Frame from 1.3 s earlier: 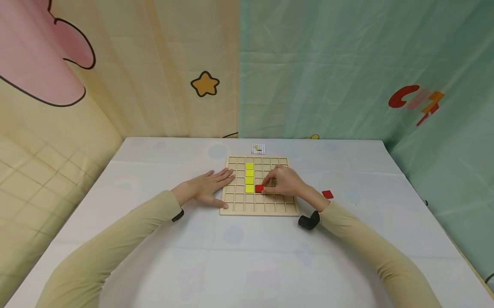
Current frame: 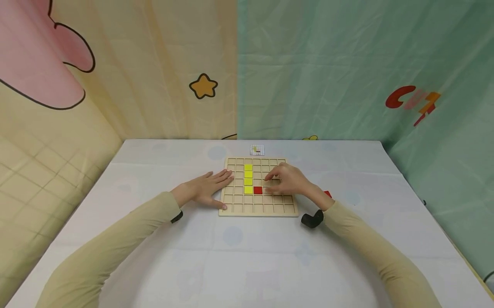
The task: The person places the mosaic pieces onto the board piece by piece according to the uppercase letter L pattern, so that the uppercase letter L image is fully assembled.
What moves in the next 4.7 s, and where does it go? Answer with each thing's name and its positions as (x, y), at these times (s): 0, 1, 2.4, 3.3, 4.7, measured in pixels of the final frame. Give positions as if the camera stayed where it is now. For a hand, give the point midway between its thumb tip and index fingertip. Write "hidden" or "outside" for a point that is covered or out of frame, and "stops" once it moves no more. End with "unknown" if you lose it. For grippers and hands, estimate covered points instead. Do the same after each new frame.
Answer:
red square mosaic tile: (327, 194) (327, 194) (326, 195) (326, 195) (291, 184)
right hand: (264, 187) (302, 178) (329, 196) (330, 196) (293, 186)

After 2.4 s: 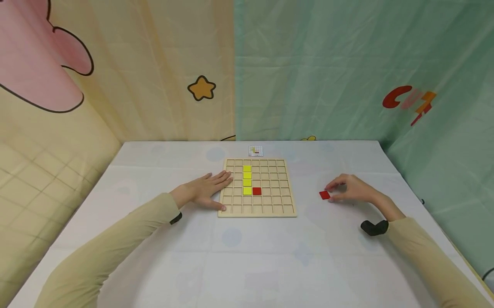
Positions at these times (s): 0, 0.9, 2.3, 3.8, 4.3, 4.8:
red square mosaic tile: (324, 195) (324, 195) (289, 184) (267, 191) stops
right hand: (327, 196) (328, 196) (292, 186) (269, 193) stops

